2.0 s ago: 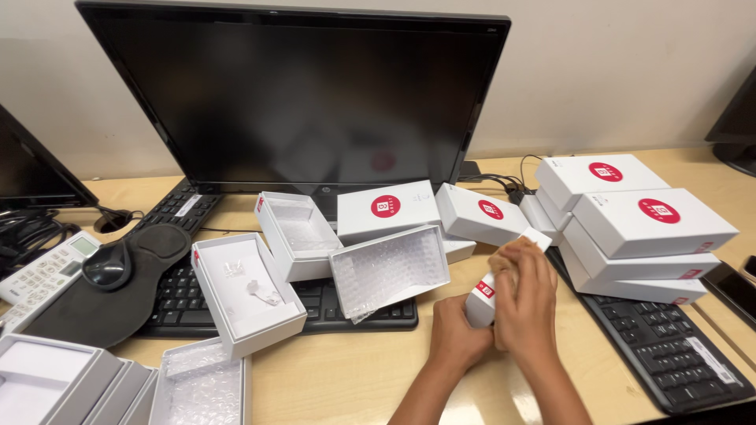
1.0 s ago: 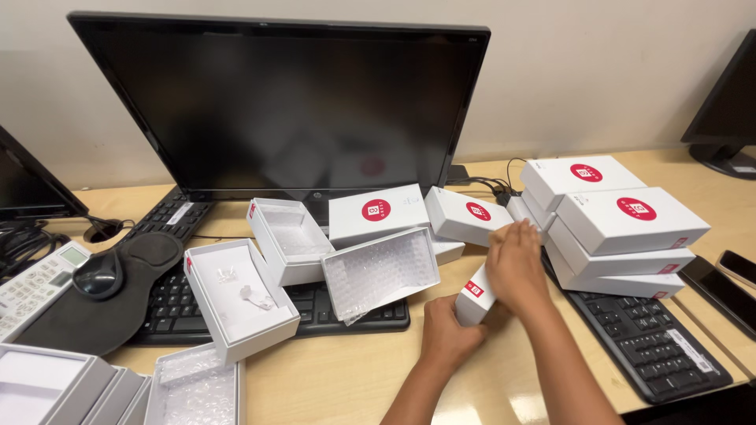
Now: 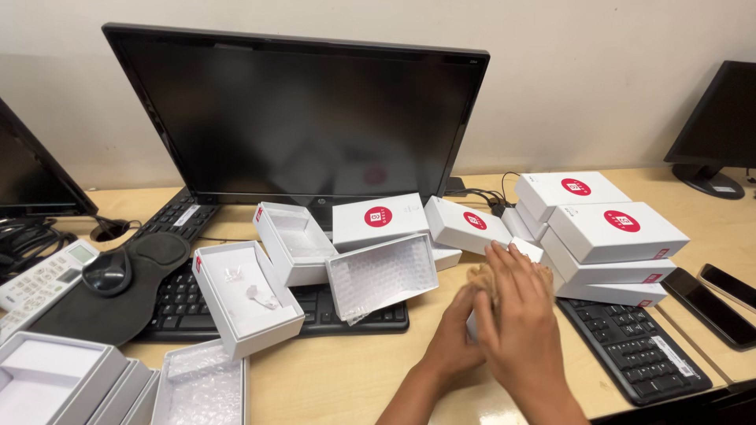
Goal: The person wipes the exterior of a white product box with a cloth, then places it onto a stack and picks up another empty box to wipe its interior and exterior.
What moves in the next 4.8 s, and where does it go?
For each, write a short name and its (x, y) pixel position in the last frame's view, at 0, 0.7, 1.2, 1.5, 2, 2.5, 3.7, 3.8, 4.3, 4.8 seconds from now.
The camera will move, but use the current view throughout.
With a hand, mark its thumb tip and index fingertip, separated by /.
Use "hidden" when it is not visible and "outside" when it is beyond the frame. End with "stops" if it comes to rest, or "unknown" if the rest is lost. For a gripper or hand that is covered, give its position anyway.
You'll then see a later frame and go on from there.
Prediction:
white box lid with foam lining: (506, 289) (488, 301) (497, 291) (499, 290) (501, 285) (527, 304) (520, 288) (520, 286) (497, 301) (510, 295)
tan cloth: (484, 281) (488, 262) (500, 235) (483, 264) (529, 264) (538, 295) (515, 306) (502, 293) (528, 273) (509, 286)
left hand: (504, 335)/(493, 279) (502, 344)/(498, 291) (493, 343)/(493, 279) (508, 329)/(499, 290) (492, 346)/(485, 266) (502, 334)/(473, 274) (478, 313)/(470, 311) (476, 314)/(472, 309) (491, 332)/(481, 309) (486, 328)/(479, 311)
right hand: (478, 292)/(488, 255) (484, 271)/(510, 240) (495, 235)/(520, 215) (476, 277)/(511, 243) (518, 225)/(498, 239) (476, 267)/(480, 279) (460, 292)/(482, 266) (462, 285)/(480, 265) (505, 263)/(526, 249) (485, 279)/(484, 266)

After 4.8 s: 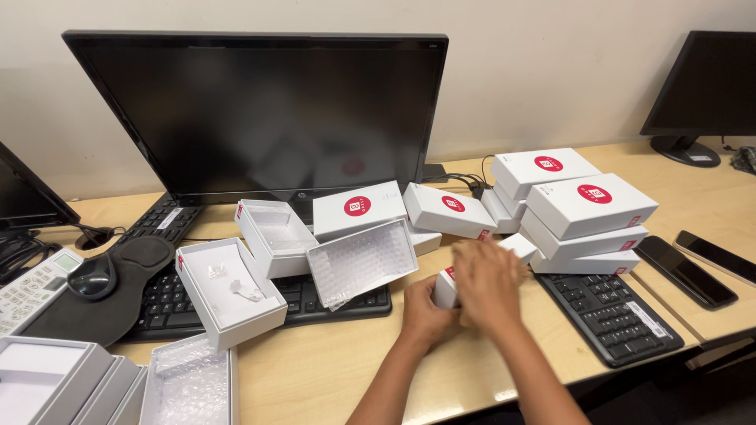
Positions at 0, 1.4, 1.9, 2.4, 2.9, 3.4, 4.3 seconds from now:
white box lid with foam lining: (484, 272) (464, 265) (468, 262) (456, 262) (453, 268) (445, 268) (452, 267)
tan cloth: (482, 262) (467, 215) (500, 233) (472, 296) (432, 236) (449, 245) (471, 246)
left hand: (464, 304)/(457, 288) (465, 313)/(461, 292) (463, 315)/(459, 292) (442, 279)/(447, 260) (426, 260)/(451, 260) (419, 256)/(446, 257) (429, 258)/(454, 261)
right hand: (459, 257)/(459, 246) (444, 218)/(457, 230) (482, 194)/(474, 214) (489, 254)/(475, 257) (423, 255)/(435, 209) (437, 263)/(452, 228) (461, 255)/(469, 232)

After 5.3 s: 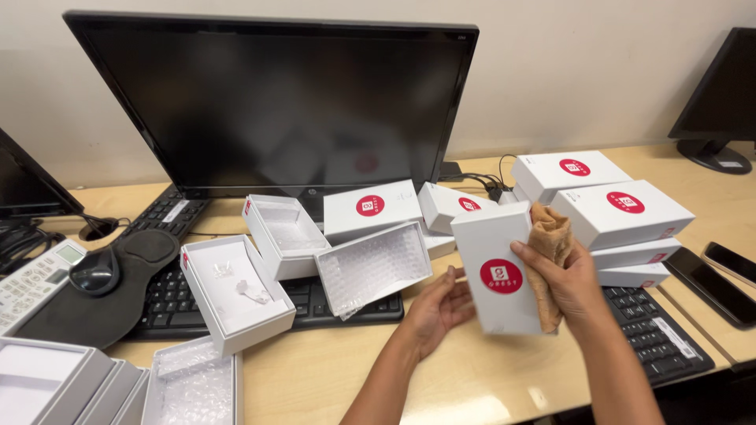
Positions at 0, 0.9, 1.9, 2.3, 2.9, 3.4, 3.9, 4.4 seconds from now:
white box lid with foam lining: (501, 269) (503, 280) (539, 302) (601, 310) (617, 320) stops
white box base with bubble wrap: (374, 268) (374, 268) (354, 294) (354, 291) (378, 270) (459, 291) (491, 273) (475, 284)
tan cloth: (548, 254) (392, 295) (356, 325) (358, 322) (407, 288) (467, 270) (441, 273) (486, 240)
left hand: (449, 265)/(476, 269) (445, 279)/(457, 280) (492, 316)/(481, 280) (560, 328)/(548, 293) (505, 334)/(508, 298) (456, 322)/(433, 260) (463, 293)/(459, 294) (479, 310)/(458, 279)
right hand: (517, 251)/(525, 231) (409, 298)/(395, 277) (375, 319)/(368, 309) (382, 317)/(371, 307) (439, 295)/(413, 273) (485, 279)/(460, 260) (439, 281)/(428, 272) (484, 242)/(478, 232)

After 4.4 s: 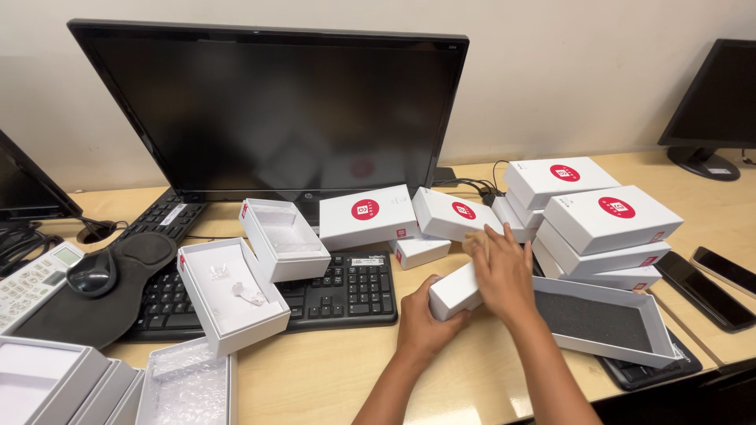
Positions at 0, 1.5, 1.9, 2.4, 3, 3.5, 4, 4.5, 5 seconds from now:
white box base with bubble wrap: (467, 287) (466, 280) (473, 274) (468, 279) (469, 281) (472, 275) (450, 275) (444, 272) (452, 266)
tan cloth: (477, 243) (489, 239) (442, 283) (478, 256) (495, 239) (517, 230) (469, 216) (443, 233) (479, 231)
left hand: (470, 312)/(450, 282) (464, 310)/(449, 284) (464, 302)/(451, 289) (465, 310)/(452, 284) (467, 313)/(448, 284) (472, 312)/(443, 278) (461, 298)/(436, 287) (444, 299)/(423, 271) (461, 299)/(436, 284)
right hand: (474, 245)/(470, 235) (489, 243)/(497, 229) (447, 301)/(449, 279) (480, 269)/(486, 251) (498, 248)/(500, 235) (499, 209)/(494, 223) (453, 212)/(452, 212) (433, 248)/(427, 226) (475, 206)/(476, 223)

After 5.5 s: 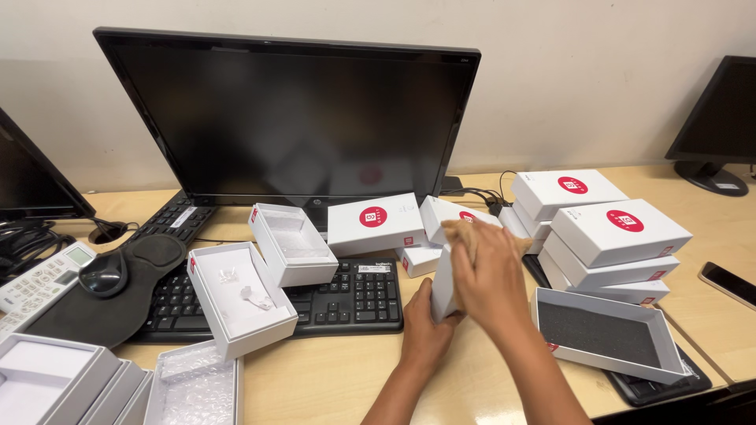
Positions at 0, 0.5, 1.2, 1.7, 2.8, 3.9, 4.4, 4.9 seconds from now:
white box base with bubble wrap: (454, 279) (471, 270) (456, 282) (468, 277) (469, 293) (468, 288) (467, 290) (476, 284)
tan cloth: (475, 238) (482, 296) (484, 245) (500, 250) (512, 262) (479, 258) (508, 263) (506, 232)
left hand: (463, 312)/(435, 283) (463, 310)/(434, 276) (468, 311)/(440, 285) (469, 313)/(442, 295) (469, 315)/(438, 287) (468, 313)/(437, 284) (471, 315)/(440, 288) (482, 325)/(451, 283)
right hand: (459, 243)/(451, 231) (501, 253)/(480, 251) (459, 268)/(447, 244) (517, 228)/(495, 224) (494, 260)/(486, 257) (476, 269)/(472, 259) (491, 263)/(488, 252) (494, 217)/(492, 223)

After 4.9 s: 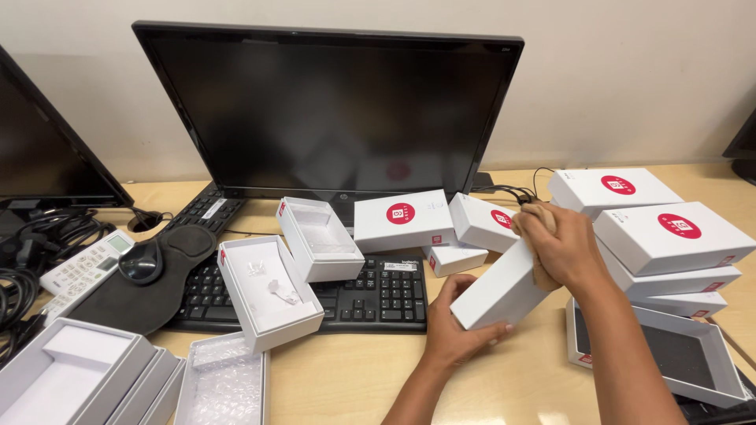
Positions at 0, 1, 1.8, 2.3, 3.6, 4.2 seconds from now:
white box base with bubble wrap: (506, 287) (466, 296) (477, 294) (472, 283) (489, 296) (484, 290)
tan cloth: (539, 234) (479, 227) (456, 270) (486, 298) (459, 278) (504, 306)
left hand: (511, 329)/(478, 285) (468, 291)/(477, 291) (437, 277)/(458, 262) (438, 271)/(457, 259) (441, 279)/(467, 272) (446, 276)/(465, 264)
right hand: (527, 218)/(524, 224) (495, 240)/(498, 224) (455, 273)/(458, 231) (490, 295)/(497, 277) (456, 285)/(439, 251) (509, 312)/(512, 298)

